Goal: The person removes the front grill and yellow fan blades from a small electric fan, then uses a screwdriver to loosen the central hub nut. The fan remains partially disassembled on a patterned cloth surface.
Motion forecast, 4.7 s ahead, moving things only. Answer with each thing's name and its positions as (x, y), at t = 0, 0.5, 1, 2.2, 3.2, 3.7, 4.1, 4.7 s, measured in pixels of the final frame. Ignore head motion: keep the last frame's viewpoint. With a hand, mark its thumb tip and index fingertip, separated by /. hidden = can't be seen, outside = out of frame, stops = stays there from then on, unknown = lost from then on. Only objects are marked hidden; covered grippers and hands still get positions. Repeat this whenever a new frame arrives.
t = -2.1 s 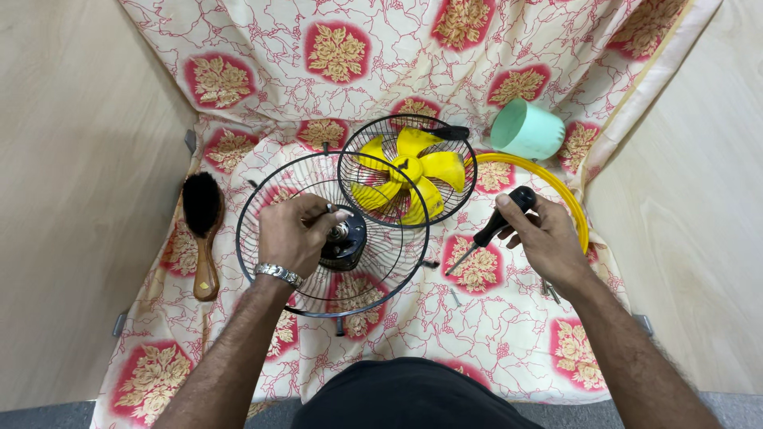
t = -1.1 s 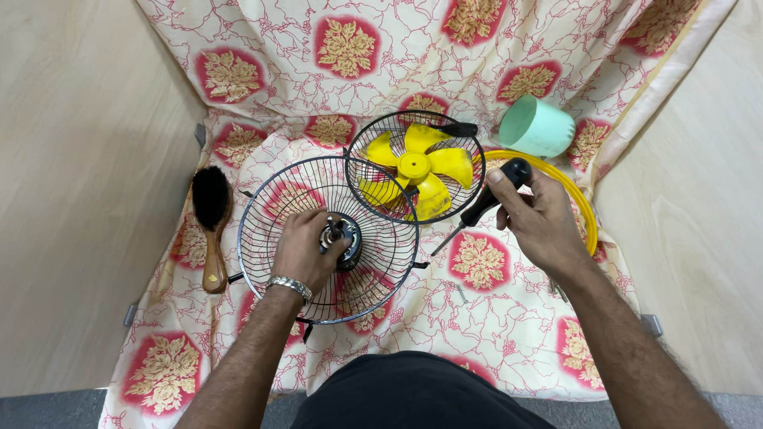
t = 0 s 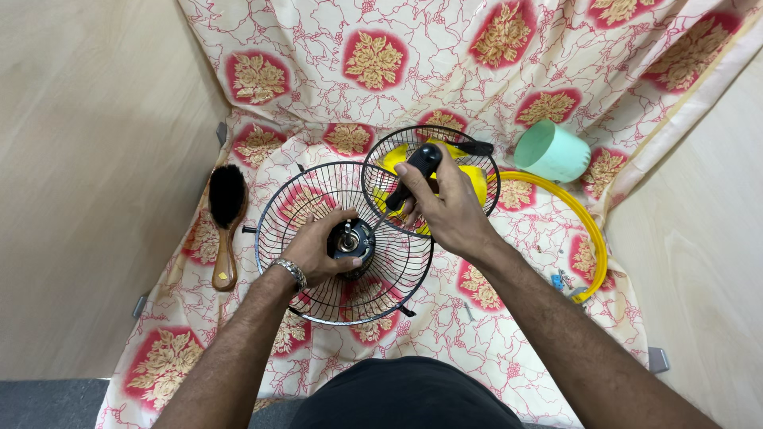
black-handled screwdriver: (403, 191) (388, 188) (377, 198) (387, 202) (388, 203) (391, 202) (389, 199) (395, 204)
left hand: (359, 268)/(356, 216) (333, 298)/(325, 222) (337, 299)/(325, 225) (334, 297)/(334, 224) (357, 293)/(344, 219) stops
right hand: (401, 170)/(410, 169) (381, 182)/(391, 156) (355, 205)/(366, 200) (372, 188)/(404, 192) (374, 212)/(390, 188) (387, 214)/(385, 191) (399, 213)/(381, 200) (382, 207)/(416, 185)

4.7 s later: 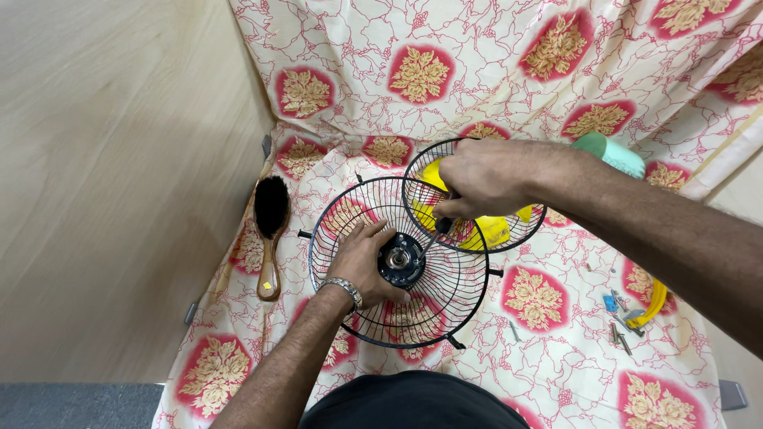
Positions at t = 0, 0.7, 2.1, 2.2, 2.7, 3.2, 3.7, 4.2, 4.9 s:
black-handled screwdriver: (449, 216) (443, 213) (454, 209) (456, 209) (443, 213) (445, 213) (448, 209) (434, 210) (431, 213)
right hand: (437, 218)/(472, 197) (426, 232)/(451, 197) (467, 222)/(471, 208) (464, 228)/(473, 210) (436, 219)/(442, 200) (424, 215)/(448, 195) (451, 221)/(444, 194) (412, 216)/(426, 205) (403, 166)/(449, 192)

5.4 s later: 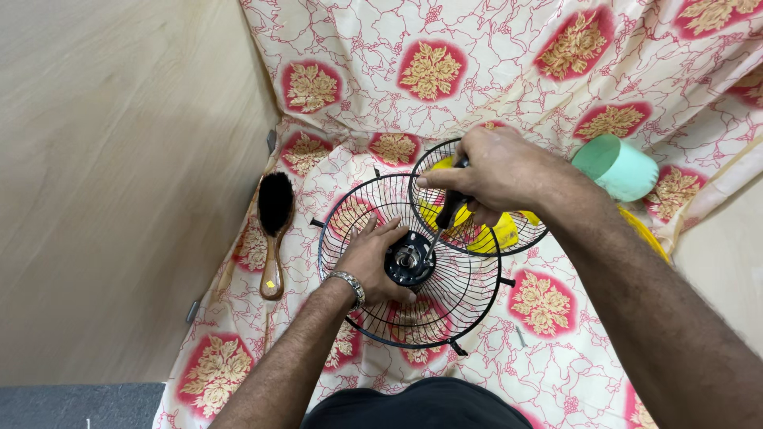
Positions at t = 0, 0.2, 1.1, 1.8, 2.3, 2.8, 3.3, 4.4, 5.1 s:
black-handled screwdriver: (451, 205) (452, 203) (455, 207) (464, 214) (454, 215) (463, 217) (457, 222) (452, 226) (455, 210)
right hand: (417, 182)/(452, 202) (425, 178)/(465, 206) (448, 212)/(466, 192) (453, 212)/(482, 218) (455, 226)/(460, 210) (456, 234)/(482, 213) (439, 249)/(470, 215) (451, 244)/(469, 220) (472, 224)/(459, 209)

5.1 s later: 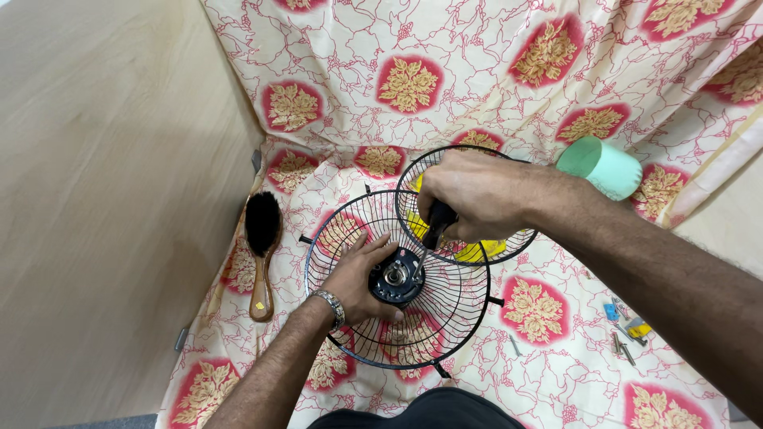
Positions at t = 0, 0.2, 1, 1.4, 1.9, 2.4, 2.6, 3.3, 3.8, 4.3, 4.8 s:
right hand: (454, 239)/(441, 224) (424, 254)/(461, 229) (426, 240)/(437, 220) (436, 238)/(468, 228) (435, 242)/(454, 221) (429, 229)/(455, 222) (434, 233)/(471, 226) (420, 260)/(435, 221) (435, 241)/(454, 224) (425, 223)/(469, 218) (437, 246)/(451, 228)

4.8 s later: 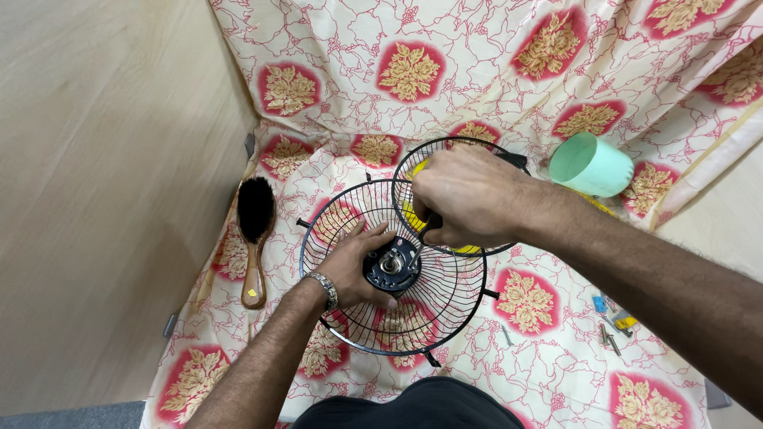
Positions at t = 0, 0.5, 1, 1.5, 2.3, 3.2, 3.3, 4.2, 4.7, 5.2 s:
black-handled screwdriver: (433, 224) (436, 223) (424, 222) (429, 214) (412, 218) (425, 196) (422, 199) (421, 202) (426, 206) (405, 208)
left hand: (390, 316)/(394, 232) (389, 314)/(393, 230) (390, 311)/(392, 229) (388, 311)/(393, 230) (389, 311)/(393, 231) (446, 204)/(451, 159) (438, 185)/(447, 173) (460, 154)/(459, 190) (435, 147)/(437, 187) (402, 153)/(418, 183)
right hand: (436, 236)/(450, 218) (432, 240)/(453, 207) (441, 227)/(437, 205) (413, 195)/(443, 199) (373, 183)/(429, 198) (464, 133)/(424, 161) (456, 192)/(465, 190) (467, 284)/(477, 240) (440, 283)/(477, 240) (375, 307)/(408, 253)

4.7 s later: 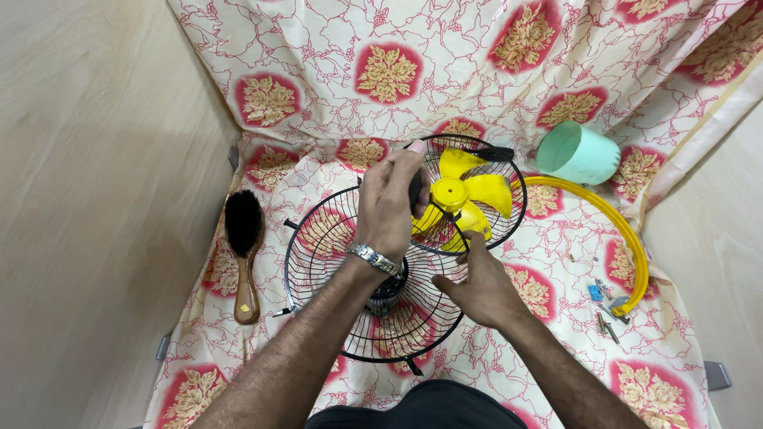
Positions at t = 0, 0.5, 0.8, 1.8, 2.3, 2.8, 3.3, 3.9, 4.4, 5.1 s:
black-handled screwdriver: (411, 205) (391, 208) (391, 217) (412, 218) (429, 230) (418, 216) (425, 210) (411, 208) (414, 219) (411, 217)
left hand: (415, 145)/(421, 185) (382, 153)/(402, 183) (390, 158)/(405, 199) (409, 166)/(445, 181) (458, 225)/(460, 199) (424, 171)/(448, 181) (452, 193)/(458, 183) (443, 193)/(427, 186) (425, 169)/(450, 187) (458, 199)/(421, 196)
right hand: (433, 280)/(467, 234) (369, 309)/(399, 253) (363, 309)/(395, 251) (369, 305)/(401, 264) (365, 305)/(401, 265) (366, 304)/(400, 250) (369, 304)/(405, 247) (373, 297)/(403, 247) (368, 306)/(405, 253) (371, 306)/(401, 254)

